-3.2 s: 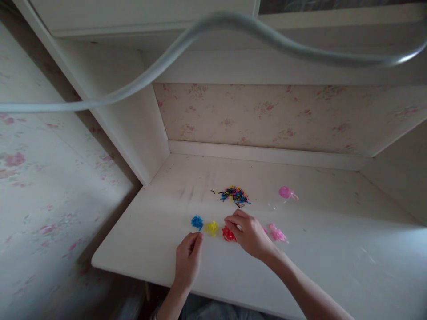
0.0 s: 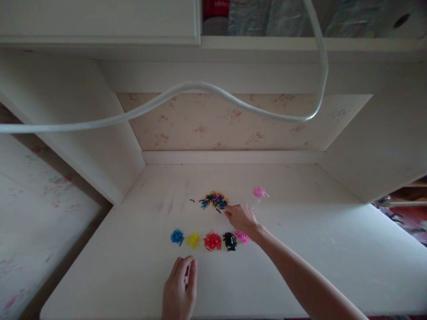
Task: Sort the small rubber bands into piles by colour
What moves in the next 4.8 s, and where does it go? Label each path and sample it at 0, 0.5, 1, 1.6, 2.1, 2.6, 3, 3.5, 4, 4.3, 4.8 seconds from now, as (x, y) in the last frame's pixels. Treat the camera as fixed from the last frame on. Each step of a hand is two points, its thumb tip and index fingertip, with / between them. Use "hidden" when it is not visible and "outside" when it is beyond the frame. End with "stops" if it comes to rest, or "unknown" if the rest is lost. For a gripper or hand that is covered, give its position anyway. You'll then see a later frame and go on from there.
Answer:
black rubber band: (218, 211) (218, 211) (218, 211) (218, 211) (218, 211) (218, 210) (214, 209) (230, 237) hidden hidden hidden
left hand: (195, 265)/(197, 262) (197, 265)/(199, 264) (199, 266)/(200, 264) (200, 265)/(201, 264) (202, 244)/(203, 245) (224, 213)/(218, 214) (218, 211)/(215, 213) (232, 241)/(231, 242) (232, 244)/(231, 246) (220, 251)/(221, 250) (177, 264)/(179, 263)
right hand: (227, 212)/(226, 213) (228, 211)/(229, 215) (239, 238)/(238, 240) (238, 242)/(236, 241) (260, 251)/(257, 253) (272, 250)/(267, 252) (273, 251)/(268, 252) (270, 252)/(266, 253) (270, 252)/(265, 254) (268, 253)/(264, 254) (253, 251)/(252, 253)

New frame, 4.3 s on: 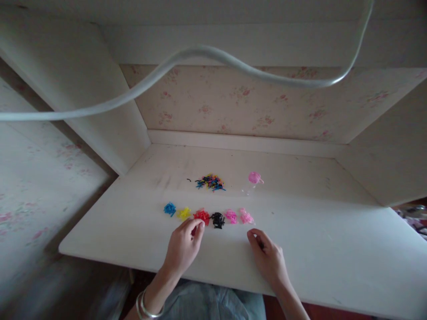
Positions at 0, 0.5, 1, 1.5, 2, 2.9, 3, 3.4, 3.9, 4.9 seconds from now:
black rubber band: (189, 180) (189, 180) (189, 180) (189, 180) (189, 180) (189, 180) (189, 180) (185, 181) (213, 214) hidden
left hand: (202, 224)/(205, 225) (164, 229)/(166, 229) (167, 234)/(170, 232) (168, 234)/(171, 232) (170, 234)/(172, 232) (168, 234)/(171, 233) (169, 235)/(171, 233) (168, 234)/(171, 232) (171, 237)/(173, 235) (183, 226)/(185, 225)
right hand: (250, 235)/(248, 236) (236, 231)/(236, 233) (215, 226)/(210, 216) (217, 227)/(212, 219) (214, 223)/(213, 224) (195, 189)/(197, 191) (188, 187)/(192, 185) (181, 184)/(186, 180) (223, 206)/(221, 211) (265, 245)/(261, 243)

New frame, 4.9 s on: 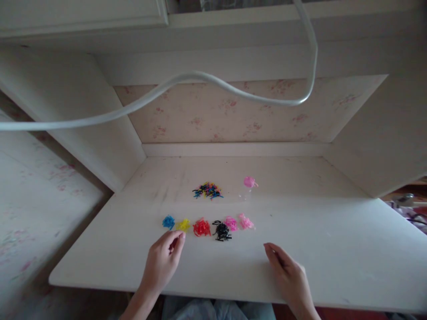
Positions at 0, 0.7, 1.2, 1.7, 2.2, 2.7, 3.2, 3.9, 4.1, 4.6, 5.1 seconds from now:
black rubber band: hidden hidden (194, 190) (188, 190) (215, 225) hidden hidden hidden hidden hidden hidden
left hand: (183, 238)/(185, 237) (200, 208)/(200, 211) (194, 192)/(194, 192) (186, 191)/(187, 192) (212, 227)/(211, 231) (213, 224)/(214, 227) (158, 233)/(157, 234) (152, 236)/(154, 236) (153, 235)/(156, 236) stops
right hand: (267, 249)/(264, 248) (260, 253)/(255, 250) (262, 246)/(256, 246) (262, 246)/(257, 246) (261, 246)/(256, 246) (261, 246)/(256, 246) (259, 247)/(255, 247) (214, 208)/(213, 213) (203, 198)/(205, 202) (198, 193)/(200, 196) (202, 192)/(203, 195)

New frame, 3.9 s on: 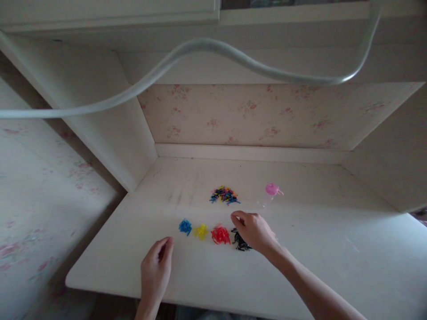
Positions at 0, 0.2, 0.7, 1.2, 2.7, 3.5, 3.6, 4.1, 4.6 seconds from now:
left hand: (172, 242)/(172, 241) (172, 241)/(174, 241) (173, 241)/(176, 241) (174, 242)/(176, 242) (180, 241)/(178, 241) stops
right hand: (235, 215)/(233, 220) (222, 203)/(223, 207) (215, 198)/(216, 200) (220, 196)/(220, 200) (283, 253)/(278, 252) (273, 238)/(264, 236) (278, 242)/(269, 240) (260, 239)/(246, 231) (253, 238)/(244, 233)

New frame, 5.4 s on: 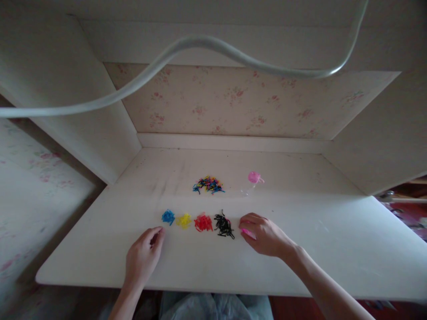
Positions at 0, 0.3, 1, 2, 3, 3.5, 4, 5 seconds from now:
left hand: (163, 232)/(162, 231) (162, 232)/(163, 231) (163, 232)/(163, 231) (165, 233)/(163, 232) (164, 234)/(163, 232) (198, 203)/(197, 205) (199, 193)/(198, 195) (222, 218)/(225, 220)
right hand: (245, 230)/(240, 231) (234, 223)/(235, 227) (236, 218)/(234, 220) (279, 227)/(273, 226) (276, 224)/(272, 222) (290, 250)/(288, 251) (283, 247)/(279, 252) (282, 248)/(279, 252)

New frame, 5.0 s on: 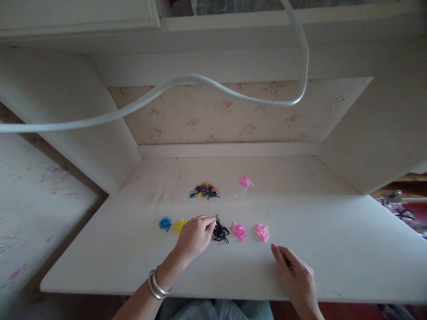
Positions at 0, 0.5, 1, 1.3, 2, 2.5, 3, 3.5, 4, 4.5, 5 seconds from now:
blue rubber band: hidden hidden hidden hidden hidden hidden (191, 196) (189, 194) (171, 202) (156, 223) (146, 236)
left hand: (213, 222)/(217, 224) (160, 244)/(164, 239) (162, 245)/(168, 240) (163, 244)/(169, 240) (169, 246)/(174, 241) (183, 233)/(187, 234) (192, 199)/(191, 197) (187, 197)/(187, 199) (170, 206)/(171, 207) (154, 230)/(157, 226) (147, 241)/(150, 240)
right hand: (273, 249)/(272, 255) (219, 210)/(216, 208) (208, 194)/(209, 197) (209, 192)/(210, 195) (224, 231)/(222, 233) (243, 252)/(241, 251) (244, 245)/(241, 247) (244, 245)/(241, 247) (241, 246)/(240, 247) (228, 238)/(226, 238) (192, 203)/(192, 201)

